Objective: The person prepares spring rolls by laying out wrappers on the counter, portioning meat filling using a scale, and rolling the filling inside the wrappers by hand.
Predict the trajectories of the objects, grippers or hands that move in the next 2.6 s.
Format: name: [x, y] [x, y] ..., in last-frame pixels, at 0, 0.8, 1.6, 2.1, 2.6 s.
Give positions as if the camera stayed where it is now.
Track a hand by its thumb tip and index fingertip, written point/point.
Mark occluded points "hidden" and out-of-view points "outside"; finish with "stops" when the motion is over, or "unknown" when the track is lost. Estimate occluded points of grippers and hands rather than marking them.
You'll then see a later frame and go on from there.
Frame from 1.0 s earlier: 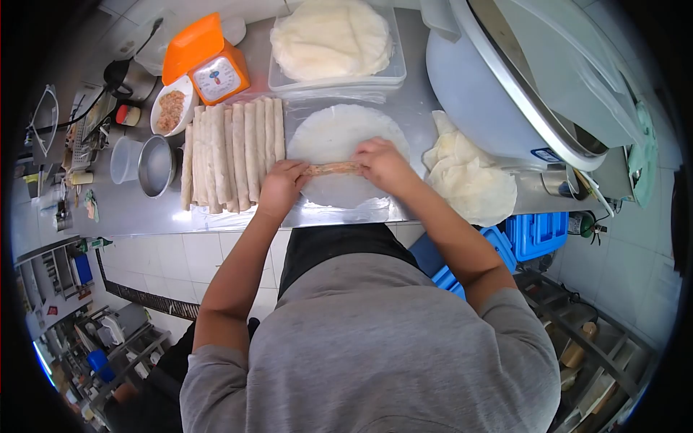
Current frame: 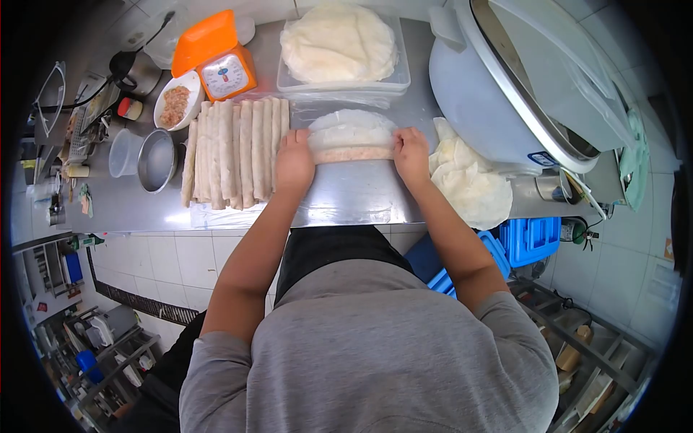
round spring roll wrapper with meat filling: [352, 141] [354, 145] [349, 150] [318, 137] [318, 137]
left hand: [311, 142]/[307, 138] [333, 124]/[357, 115] [335, 120]/[357, 113] [197, 211]/[202, 196] [159, 219]/[162, 206]
right hand: [394, 142]/[395, 134] [316, 176]/[321, 162] [357, 179]/[363, 163] [153, 174]/[155, 154] [141, 110]/[141, 144]

